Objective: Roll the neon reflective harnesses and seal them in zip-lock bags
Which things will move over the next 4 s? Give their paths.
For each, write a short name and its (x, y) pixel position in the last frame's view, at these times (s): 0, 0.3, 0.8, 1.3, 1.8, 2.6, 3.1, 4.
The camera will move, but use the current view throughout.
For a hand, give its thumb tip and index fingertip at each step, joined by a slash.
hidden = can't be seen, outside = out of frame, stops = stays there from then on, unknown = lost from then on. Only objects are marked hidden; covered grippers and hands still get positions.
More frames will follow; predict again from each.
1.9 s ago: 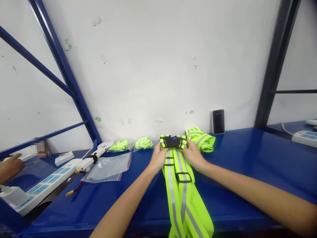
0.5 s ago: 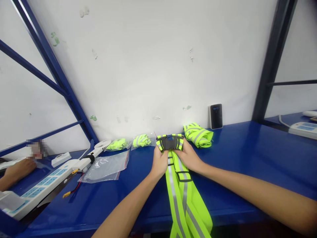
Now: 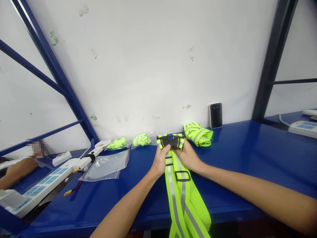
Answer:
neon reflective harness: (180, 181) (180, 182) (181, 184) (179, 187) (181, 185) (179, 183) (179, 182) (181, 181)
left hand: (168, 146)/(169, 142) (169, 145)/(170, 140) (170, 146)/(168, 142) (169, 146)/(166, 142) (166, 151)/(163, 137) stops
right hand: (174, 148)/(172, 139) (171, 148)/(171, 139) (176, 152)/(172, 141) (176, 141)/(171, 141) (174, 148)/(170, 140) (175, 148)/(172, 141) (174, 150)/(173, 137) (177, 150)/(175, 133)

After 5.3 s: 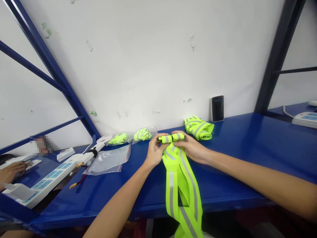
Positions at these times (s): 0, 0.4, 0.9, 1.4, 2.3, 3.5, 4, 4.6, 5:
neon reflective harness: (180, 176) (181, 177) (175, 174) (174, 173) (178, 174) (176, 172) (182, 174) (175, 161) (173, 158)
left hand: (170, 143)/(168, 136) (170, 144)/(171, 139) (164, 143)/(166, 131) (175, 144)/(177, 141) (178, 144)/(176, 137) (180, 150)/(180, 145) (173, 145)/(176, 139) (167, 146)/(163, 131) (167, 152)/(168, 131)
right hand: (175, 144)/(174, 133) (175, 147)/(176, 136) (177, 139)/(175, 130) (177, 135)/(178, 124) (178, 133)/(179, 124) (176, 141)/(175, 122) (180, 143)/(174, 136) (175, 146)/(173, 129) (173, 146)/(171, 138)

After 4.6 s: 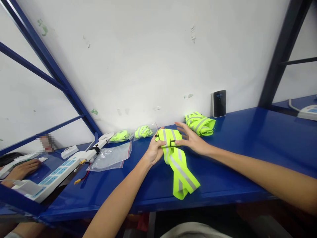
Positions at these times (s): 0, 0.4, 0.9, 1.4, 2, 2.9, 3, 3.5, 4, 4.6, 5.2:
neon reflective harness: (175, 157) (174, 154) (175, 143) (175, 144) (175, 143) (175, 135) (175, 135) (177, 134) (176, 135) (172, 142) (178, 134)
left hand: (167, 142)/(163, 128) (167, 149)/(168, 128) (172, 142)/(169, 132) (176, 145)/(176, 142) (175, 140)/(178, 137) (177, 143)/(179, 140) (179, 146)/(179, 141) (178, 147)/(179, 144) (177, 145)/(172, 136) (172, 149)/(169, 137) (168, 142)/(176, 141)
right hand: (175, 143)/(173, 126) (173, 143)/(171, 135) (177, 140)/(177, 130) (177, 140)/(173, 133) (182, 141)/(175, 133) (176, 140)/(176, 125) (177, 141)/(176, 126) (178, 138)/(178, 125) (178, 139)/(175, 126) (177, 155)/(169, 137) (176, 140)/(180, 130)

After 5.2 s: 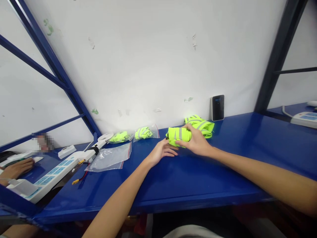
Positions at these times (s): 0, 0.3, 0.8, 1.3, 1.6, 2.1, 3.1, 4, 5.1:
neon reflective harness: (179, 136) (180, 134) (178, 139) (182, 134) (180, 139) (180, 139) (176, 144) (174, 145) (162, 142)
clear zip-lock bag: (110, 157) (110, 157) (117, 153) (163, 136) (163, 139) (161, 143) (162, 145) (167, 143) (168, 138)
left hand: (169, 143)/(176, 142) (147, 142)/(147, 133) (132, 162)/(134, 141) (179, 147)/(176, 124) (180, 149)/(183, 129) (184, 156)/(189, 142) (180, 156)/(176, 132) (185, 155)/(180, 132) (174, 139)/(166, 124)
right hand: (177, 141)/(181, 132) (179, 137)/(181, 122) (178, 141)/(177, 130) (180, 134)/(182, 125) (179, 139)/(178, 130) (177, 139)/(178, 131) (181, 150)/(174, 138) (179, 152)/(172, 140) (177, 146)/(171, 131)

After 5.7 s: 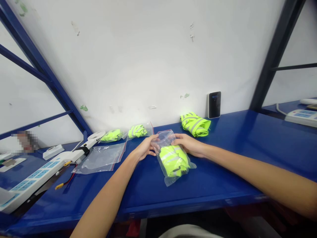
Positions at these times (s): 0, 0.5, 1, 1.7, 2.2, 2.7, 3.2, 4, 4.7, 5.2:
neon reflective harness: (174, 161) (178, 164) (176, 163) (176, 165) (177, 166) (177, 167) (177, 167) stops
clear zip-lock bag: (173, 158) (177, 161) (175, 161) (176, 162) (177, 164) (177, 165) (178, 166) stops
left hand: (158, 134)/(161, 140) (167, 144)/(165, 143) (167, 151)/(165, 146) (165, 144)/(164, 145) (170, 142)/(171, 143) (169, 142)/(170, 144) (169, 142)/(170, 142) (170, 143)/(170, 144) stops
right hand: (171, 144)/(167, 140) (176, 139)/(174, 141) (181, 145)/(176, 143) (176, 145)/(176, 141) (176, 145)/(174, 146) (173, 142)/(172, 143) stops

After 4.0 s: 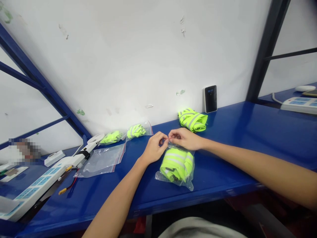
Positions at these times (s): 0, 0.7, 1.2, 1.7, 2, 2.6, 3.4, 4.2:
neon reflective harness: (177, 165) (177, 165) (177, 166) (174, 162) (167, 158) (164, 157) (156, 145) (160, 126)
clear zip-lock bag: (176, 164) (176, 164) (177, 165) (174, 160) (167, 155) (163, 154) (157, 144) (163, 126)
left hand: (168, 140)/(168, 142) (169, 141)/(169, 142) (167, 140)/(168, 143) (163, 137)/(164, 140) (156, 135)/(156, 138) (152, 134)/(153, 138) (139, 128)/(140, 134) (156, 137)/(155, 143)
right hand: (170, 141)/(171, 143) (170, 141)/(171, 143) (169, 140)/(170, 142) (168, 138)/(170, 140) (170, 135)/(172, 137) (172, 135)/(179, 138) (166, 146)/(156, 139) (189, 120)/(192, 120)

